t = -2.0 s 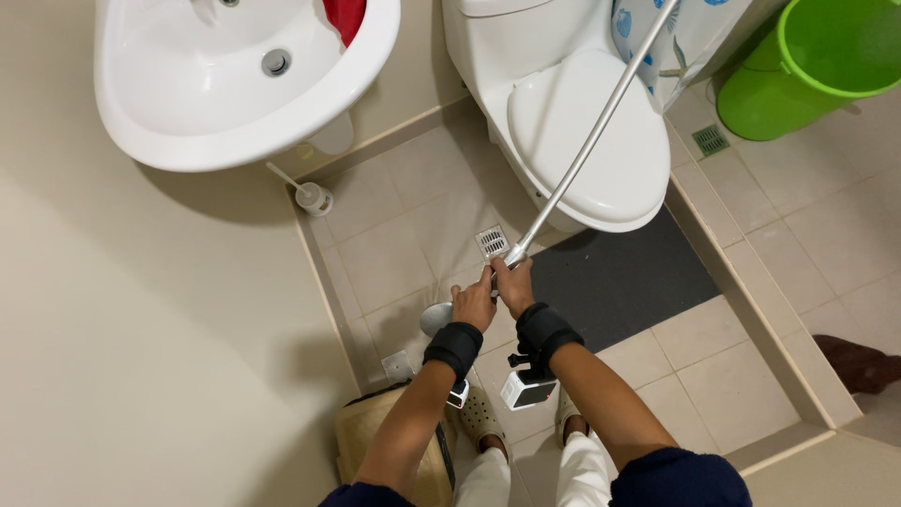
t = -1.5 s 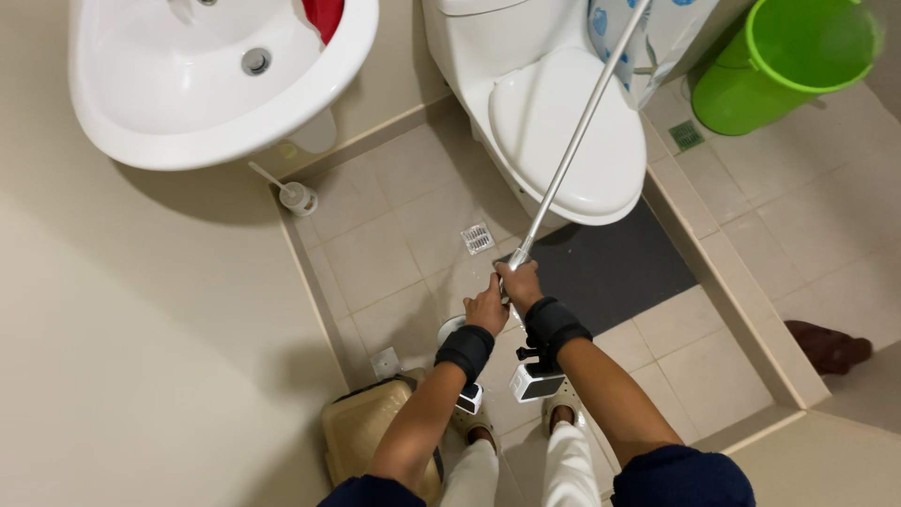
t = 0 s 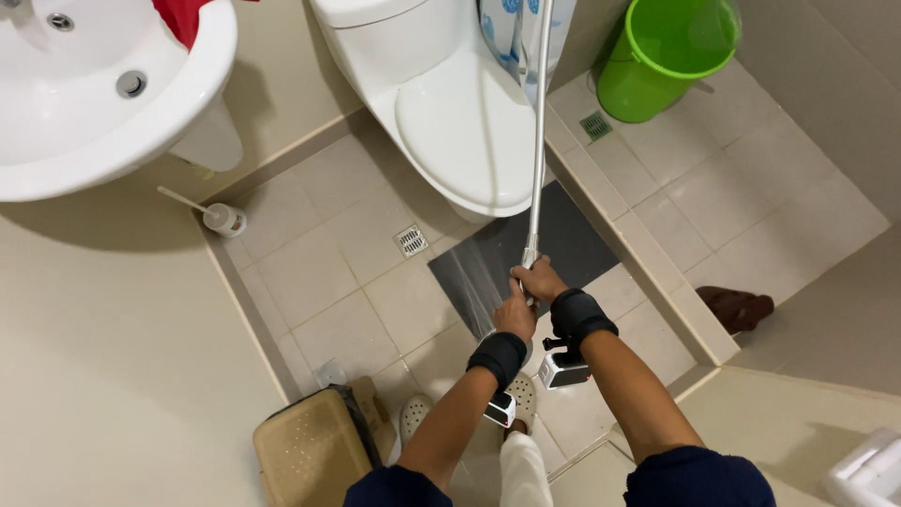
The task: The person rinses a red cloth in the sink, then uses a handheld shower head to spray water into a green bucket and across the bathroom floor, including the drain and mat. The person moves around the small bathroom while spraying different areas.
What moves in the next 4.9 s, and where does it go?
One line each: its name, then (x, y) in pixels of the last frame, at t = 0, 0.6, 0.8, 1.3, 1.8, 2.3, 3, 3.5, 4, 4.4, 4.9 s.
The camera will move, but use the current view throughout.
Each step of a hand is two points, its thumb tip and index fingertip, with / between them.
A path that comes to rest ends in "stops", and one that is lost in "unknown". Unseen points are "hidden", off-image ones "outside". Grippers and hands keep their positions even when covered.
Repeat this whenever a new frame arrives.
handheld shower head with hose: (524, 304) (542, 350) (545, 357) (554, 372) (551, 375) (585, 373) (592, 375) (593, 373) (597, 373) (605, 376) (648, 358)
left hand: (534, 305)/(511, 278) (550, 357)/(530, 328) (554, 365)/(532, 336) (567, 381)/(547, 359) (560, 382)/(538, 358) (599, 387)/(582, 355) (596, 389)/(587, 354) (598, 389)/(583, 347) (601, 389)/(592, 359) (610, 368)/(606, 363) (648, 334)/(665, 349)
right hand: (513, 270)/(536, 268) (530, 317)/(559, 312) (532, 326)/(558, 320) (539, 345)/(566, 327) (534, 347)/(555, 331) (578, 342)/(607, 337) (583, 346)/(610, 342) (584, 345)/(610, 340) (588, 345)/(615, 342) (596, 343)/(627, 338) (646, 328)/(682, 331)

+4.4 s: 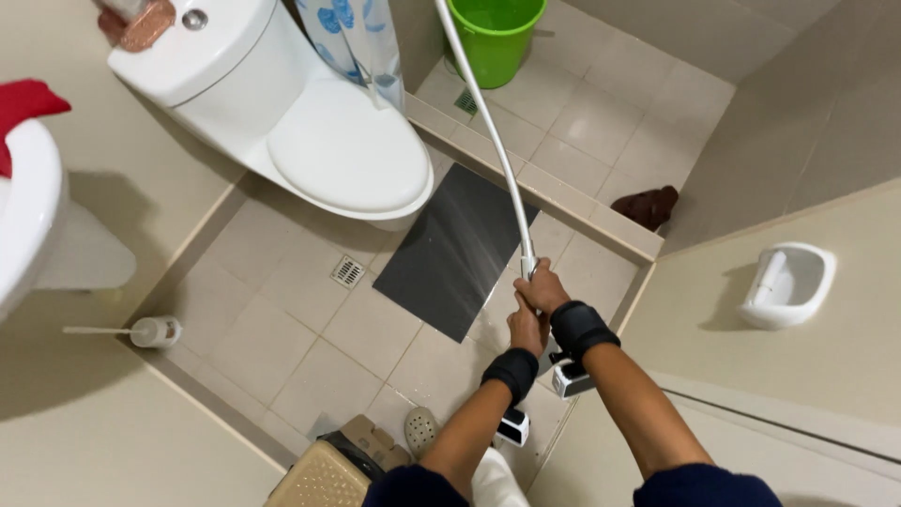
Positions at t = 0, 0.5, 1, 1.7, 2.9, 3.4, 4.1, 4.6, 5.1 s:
handheld shower head with hose: (536, 303) (558, 269) (544, 241) (534, 247) (544, 285) (559, 274) (550, 210) (520, 174) (538, 166)
left hand: (536, 294)/(534, 293) (547, 250)/(569, 257) (531, 221)/(557, 244) (526, 240)/(528, 243) (551, 286)/(538, 277) (568, 278)/(540, 257) (561, 212)/(524, 181) (531, 185)/(505, 145) (548, 186)/(526, 141)
right hand: (514, 279)/(537, 264) (542, 246)/(571, 235) (534, 220)/(561, 214) (516, 224)/(537, 217) (522, 268)/(537, 254) (535, 254)/(551, 238) (529, 181)/(547, 162) (504, 138)/(529, 131) (527, 126)/(554, 131)

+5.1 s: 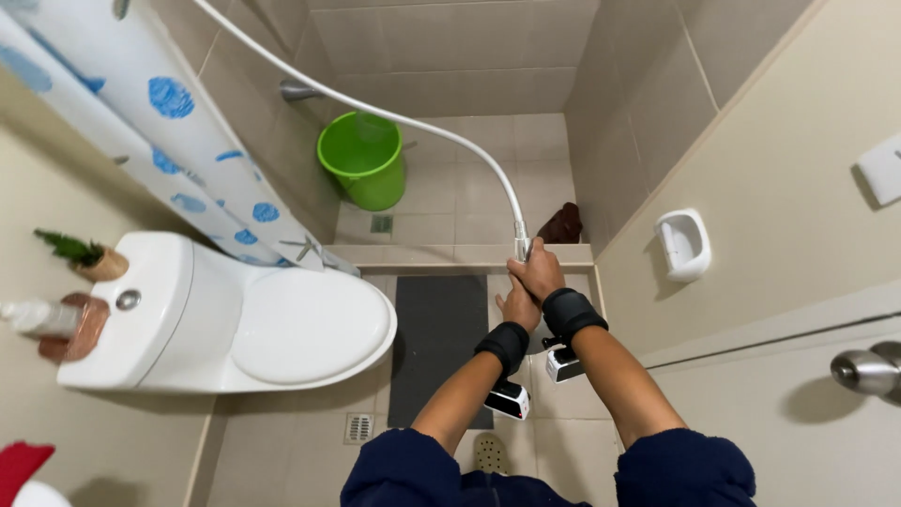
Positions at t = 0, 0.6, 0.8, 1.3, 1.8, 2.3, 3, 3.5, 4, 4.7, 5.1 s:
handheld shower head with hose: (528, 282) (515, 277) (506, 281) (489, 289) (486, 293) (493, 298) (496, 295) (493, 289) (453, 261) (478, 259) (524, 279)
left hand: (542, 291)/(506, 261) (527, 297)/(519, 273) (517, 305)/(511, 281) (505, 310)/(498, 284) (499, 316)/(499, 285) (500, 315)/(501, 284) (494, 309)/(492, 308) (494, 304)/(489, 296) (468, 274)/(462, 264) (486, 267)/(486, 257) (533, 297)/(536, 279)
right hand: (508, 260)/(529, 252) (501, 256)/(526, 248) (496, 258)/(516, 255) (477, 262)/(496, 258) (476, 272)/(497, 270) (483, 266)/(504, 266) (486, 267)/(508, 267) (484, 265)/(506, 264) (440, 237)/(459, 232) (469, 225)/(490, 222) (519, 253)/(542, 251)

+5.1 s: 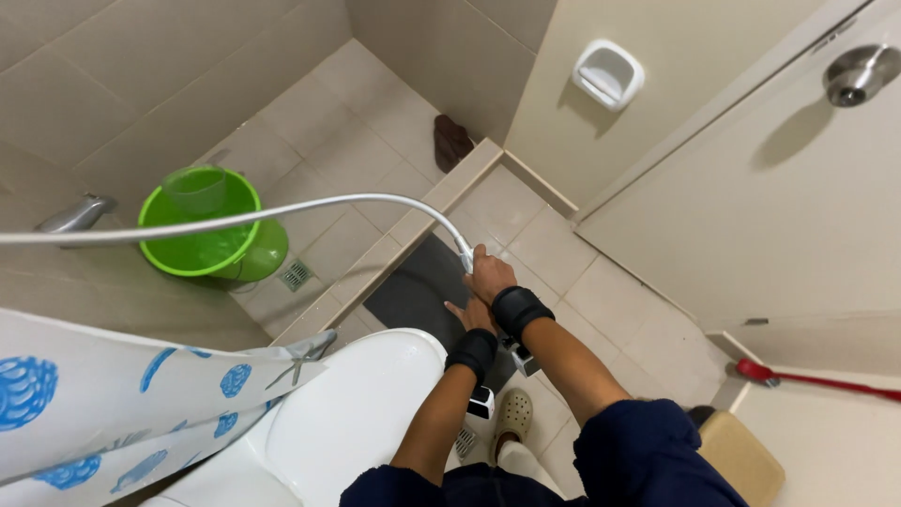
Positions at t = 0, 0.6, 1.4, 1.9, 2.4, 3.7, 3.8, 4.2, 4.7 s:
handheld shower head with hose: (484, 292) (467, 268) (412, 380) (366, 380) (316, 320) (191, 176) (186, 168) (151, 131) (101, 119)
left hand: (498, 297)/(482, 284) (481, 275)/(469, 268) (424, 373)/(400, 366) (381, 376)/(361, 382) (330, 317)/(313, 327) (207, 177)/(191, 186) (203, 170)/(192, 178) (173, 134)/(155, 143) (127, 122)/(106, 129)
right hand: (469, 276)/(482, 259) (452, 254)/(463, 235) (389, 376)/(395, 348) (342, 380)/(342, 357) (290, 326)/(288, 307) (169, 180)/(163, 166) (156, 168)/(151, 155) (121, 128)/(117, 116) (70, 114)/(66, 105)

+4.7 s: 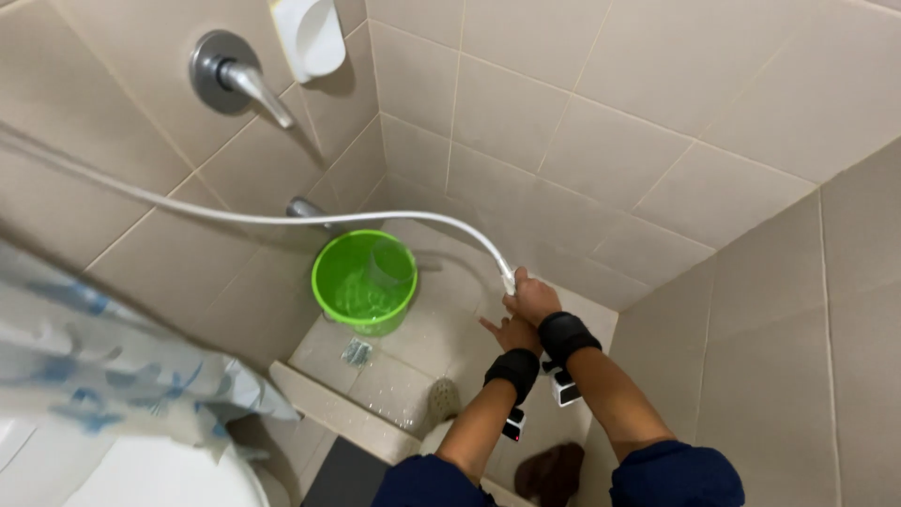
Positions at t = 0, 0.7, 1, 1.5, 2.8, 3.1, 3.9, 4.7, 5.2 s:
handheld shower head with hose: (525, 313) (533, 206) (533, 197) (541, 168) (577, 163) (568, 146) (573, 163) (562, 161) (558, 178)
left hand: (538, 330)/(521, 307) (544, 224)/(531, 216) (541, 216)/(529, 208) (553, 183)/(532, 177) (558, 143)/(546, 163) (560, 122)/(541, 144) (573, 137)/(547, 157) (554, 138)/(535, 159) (552, 157)/(537, 174)
right hand: (509, 297)/(521, 284) (520, 193)/(528, 182) (520, 181)/(529, 172) (527, 152)/(532, 142) (557, 148)/(559, 152) (548, 135)/(549, 136) (551, 158)/(558, 153) (544, 153)/(550, 148) (544, 164)/(547, 162)

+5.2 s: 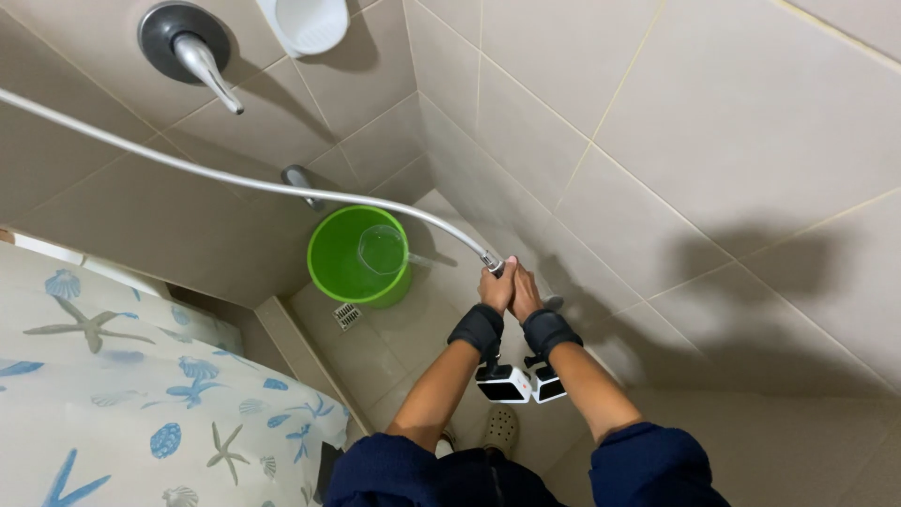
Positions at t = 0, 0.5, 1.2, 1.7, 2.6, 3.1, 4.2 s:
handheld shower head with hose: (521, 287) (498, 285) (481, 300) (508, 304) (562, 289) (556, 303) (534, 301)
left hand: (513, 258)/(498, 267) (494, 259)/(490, 262) (489, 278)/(462, 283) (523, 283)/(494, 286) (577, 264)/(545, 266) (567, 274)/(534, 284) (542, 276)/(507, 286)
right hand: (500, 277)/(504, 271) (488, 272)/(492, 264) (458, 294)/(468, 282) (492, 291)/(496, 285) (541, 278)/(555, 268) (535, 297)/(546, 285) (514, 296)/(523, 285)

